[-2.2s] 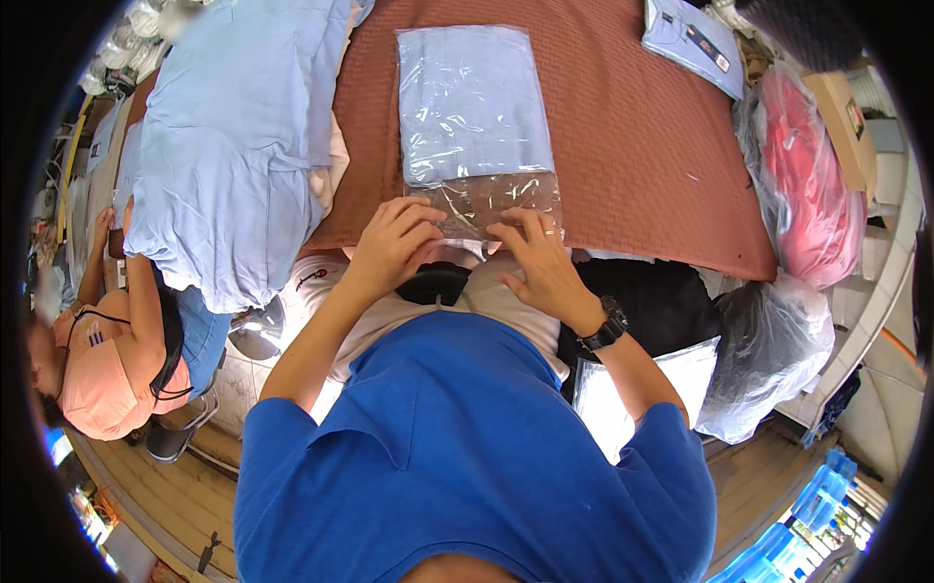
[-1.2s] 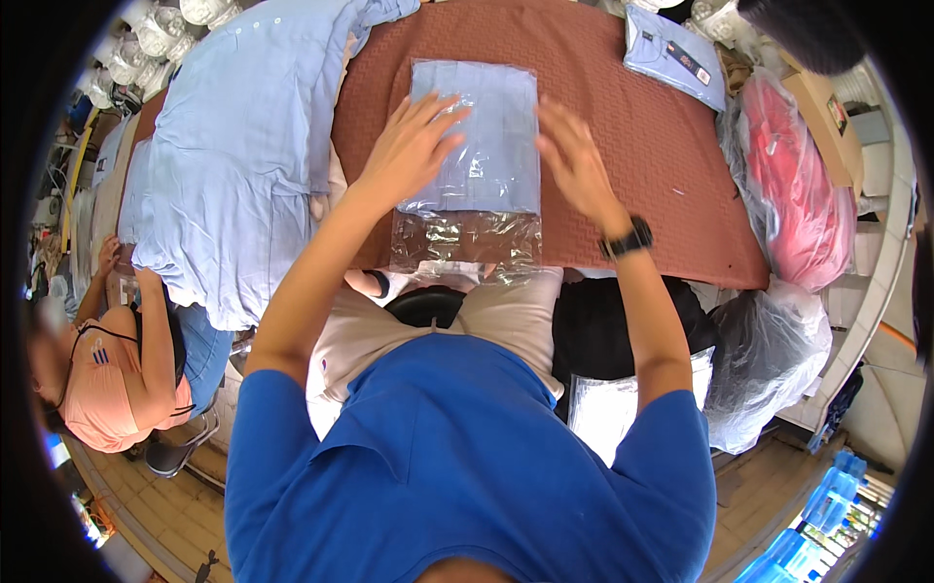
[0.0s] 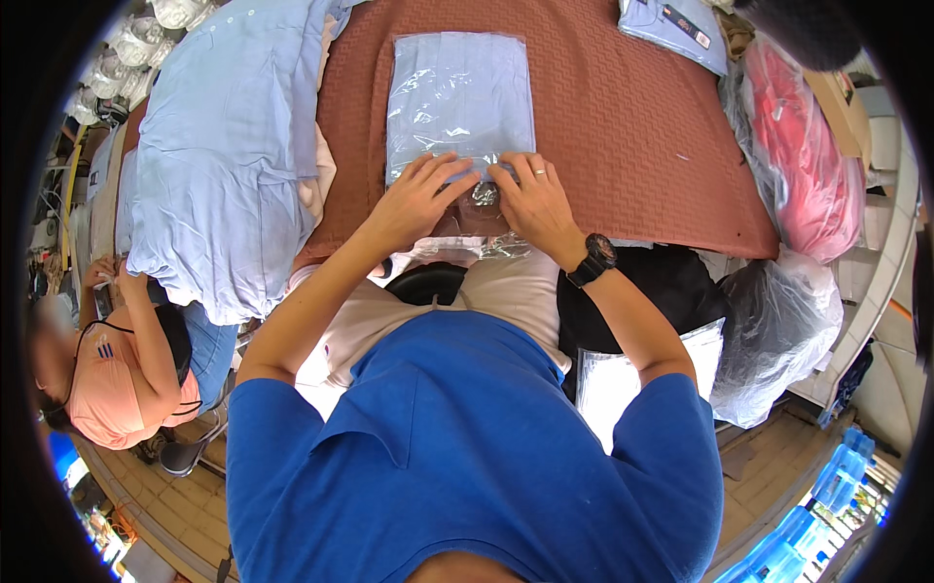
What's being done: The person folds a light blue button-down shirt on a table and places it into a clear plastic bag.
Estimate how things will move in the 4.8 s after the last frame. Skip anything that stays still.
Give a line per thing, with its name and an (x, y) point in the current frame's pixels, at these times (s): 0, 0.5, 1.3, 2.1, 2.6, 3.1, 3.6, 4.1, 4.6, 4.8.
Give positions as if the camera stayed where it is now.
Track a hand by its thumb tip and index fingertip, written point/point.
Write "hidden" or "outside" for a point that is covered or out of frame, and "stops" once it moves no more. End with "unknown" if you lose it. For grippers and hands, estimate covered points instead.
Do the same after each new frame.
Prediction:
left hand: (444, 196)/(475, 174) (455, 186)/(476, 163) (458, 188)/(472, 172) (467, 74)/(464, 42) (467, 96)/(470, 60) (380, 207)/(405, 185) (390, 204)/(400, 192) (390, 193)/(395, 183) (408, 195)/(411, 189) (408, 187)/(411, 182)
right hand: (509, 193)/(494, 169) (451, 263)/(443, 224) (463, 153)/(462, 111) (471, 73)/(472, 40) (471, 85)/(471, 47) (545, 188)/(530, 158) (542, 202)/(530, 182) (543, 205)/(537, 179) (559, 194)/(554, 186) (562, 186)/(558, 183)

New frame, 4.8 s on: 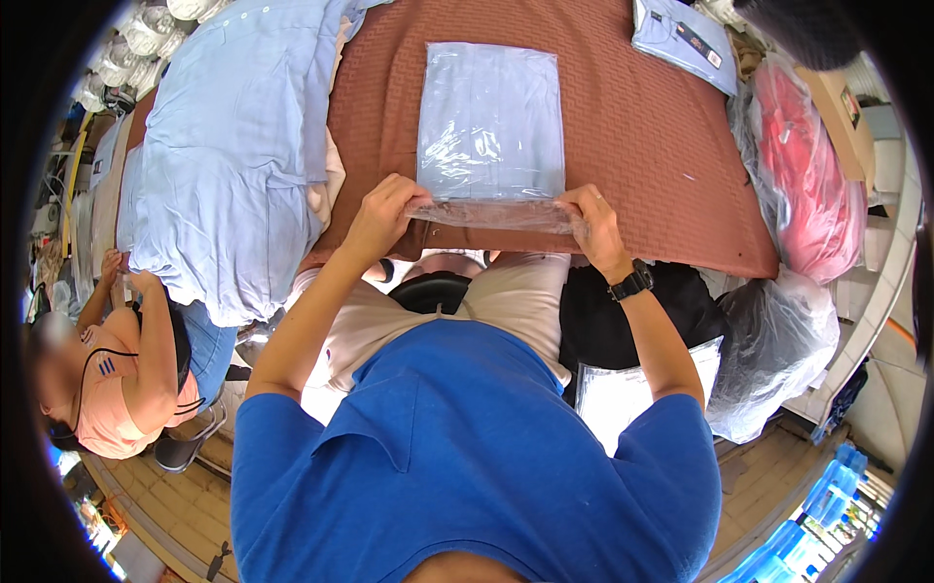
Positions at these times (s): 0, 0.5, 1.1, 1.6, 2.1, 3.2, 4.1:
left hand: (418, 196)/(422, 192) (425, 167)/(420, 175) (426, 153)/(422, 157) (437, 174)/(451, 144) (436, 206)/(434, 195) (441, 210)/(443, 196) (423, 183)/(422, 171)
right hand: (571, 203)/(567, 199) (566, 166)/(568, 178) (562, 159)/(565, 175) (550, 169)/(560, 157) (489, 185)/(488, 178) (480, 189)/(483, 170) (449, 184)/(454, 180)

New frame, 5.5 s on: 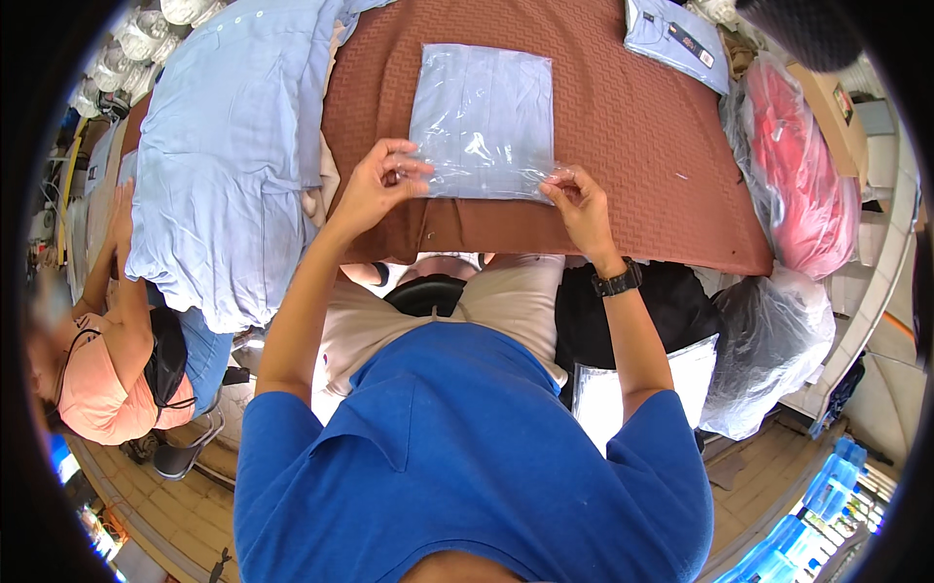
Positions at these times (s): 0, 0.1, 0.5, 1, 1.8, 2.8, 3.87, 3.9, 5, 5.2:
left hand: (423, 174)/(414, 162) (422, 192)/(413, 178) (424, 171)/(417, 172) (422, 152)/(414, 165) (424, 146)/(412, 144) (435, 150)/(428, 140) (421, 217)/(423, 208) (422, 216)/(424, 207) (422, 160)/(419, 169) (422, 158)/(421, 168)
right hand: (543, 188)/(550, 180) (544, 185)/(550, 182) (551, 171)/(555, 171) (553, 149)/(555, 161) (553, 151)/(566, 139) (557, 153)/(560, 145) (549, 225)/(551, 209) (549, 225)/(550, 210) (558, 161)/(560, 179) (557, 159)/(560, 178)

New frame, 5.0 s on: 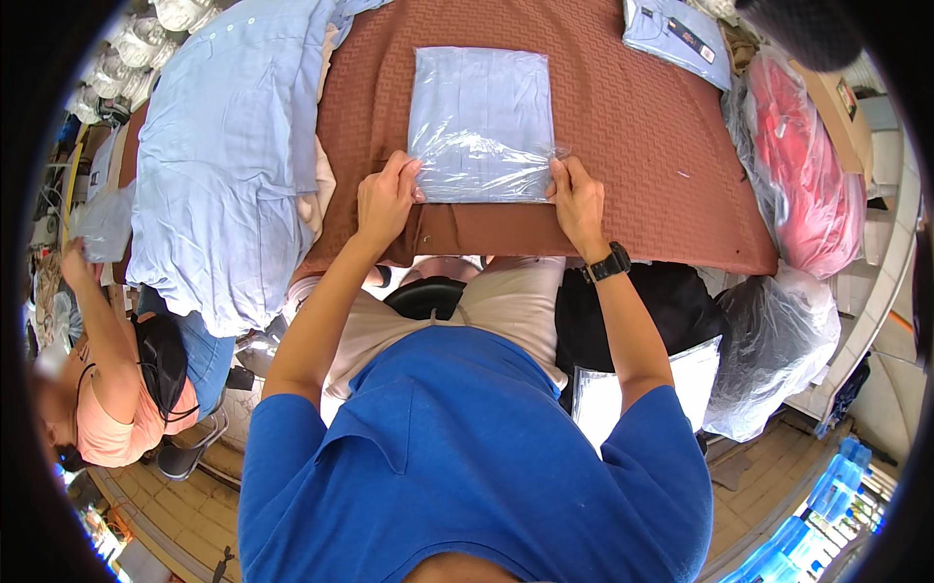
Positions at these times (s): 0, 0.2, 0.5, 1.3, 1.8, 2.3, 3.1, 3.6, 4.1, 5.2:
left hand: (417, 162)/(415, 172) (417, 161)/(417, 171) (418, 161)/(419, 164) (425, 147)/(410, 137) (479, 127)/(479, 88) stops
right hand: (555, 161)/(558, 179) (554, 159)/(558, 178) (554, 160)/(557, 175) (548, 154)/(564, 142) (492, 119)/(494, 86) (493, 120)/(494, 89) (492, 121)/(494, 92) (492, 122)/(494, 92) (494, 119)/(498, 88) (498, 74)/(505, 47)

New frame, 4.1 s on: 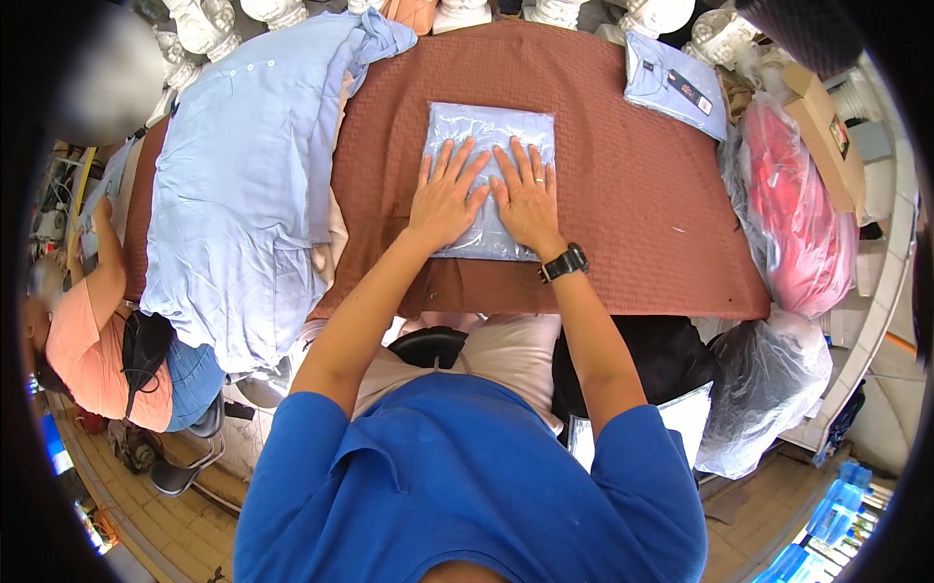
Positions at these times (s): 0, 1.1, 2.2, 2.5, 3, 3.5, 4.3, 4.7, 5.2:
folded light blue shirt in clear plastic bag: (489, 178) (489, 178) (489, 178) (489, 178) (488, 176) (489, 180) (487, 143) (471, 186) (472, 179)
left hand: (485, 185)/(486, 151) (482, 142)/(481, 111) (482, 139)/(480, 108) (483, 149)/(483, 118) (433, 105)/(424, 99) (446, 95)/(437, 100) (436, 48)/(433, 50) (373, 199)/(377, 193) (474, 181)/(469, 148)
right hand: (498, 179)/(503, 147) (503, 133)/(511, 105) (499, 134)/(509, 105) (496, 144)/(506, 116) (545, 124)/(566, 116) (540, 131)/(546, 136) (565, 93)/(569, 94) (565, 249)/(564, 213) (483, 175)/(493, 145)

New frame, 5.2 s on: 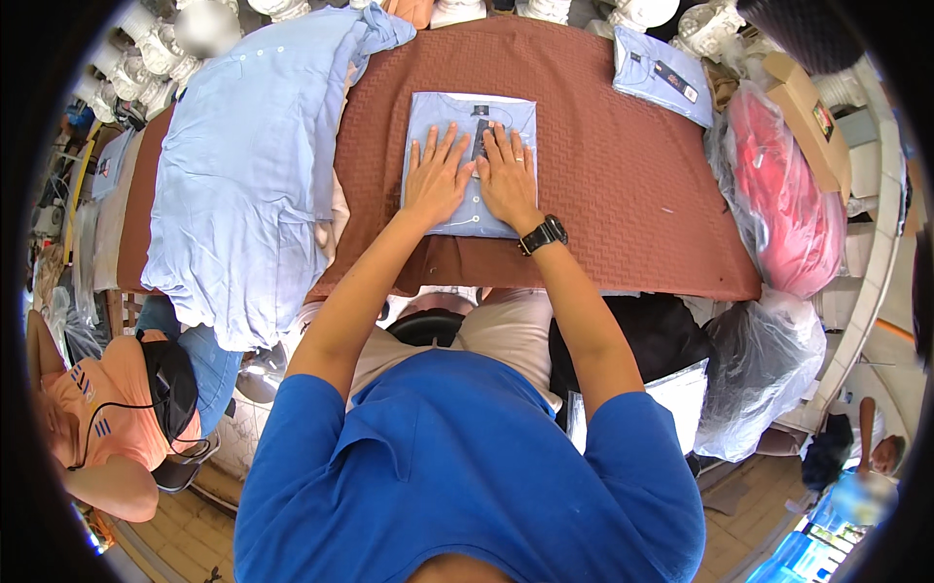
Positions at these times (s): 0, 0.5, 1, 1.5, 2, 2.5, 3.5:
folded light blue shirt in clear plastic bag: (470, 162) (470, 162) (472, 165) (506, 166) (536, 175) (598, 131) (674, 66)
left hand: (472, 164)/(468, 134) (473, 166)/(469, 136) (417, 201)/(399, 180) (421, 149)/(409, 130) (472, 199)/(472, 188) (430, 259)/(426, 235) (318, 421)/(321, 416)
right hand: (481, 159)/(490, 131) (481, 161)/(490, 133) (521, 220)/(538, 222) (548, 214)/(557, 218) (603, 195)/(583, 187) (625, 140)/(619, 129) (567, 146)/(575, 130)

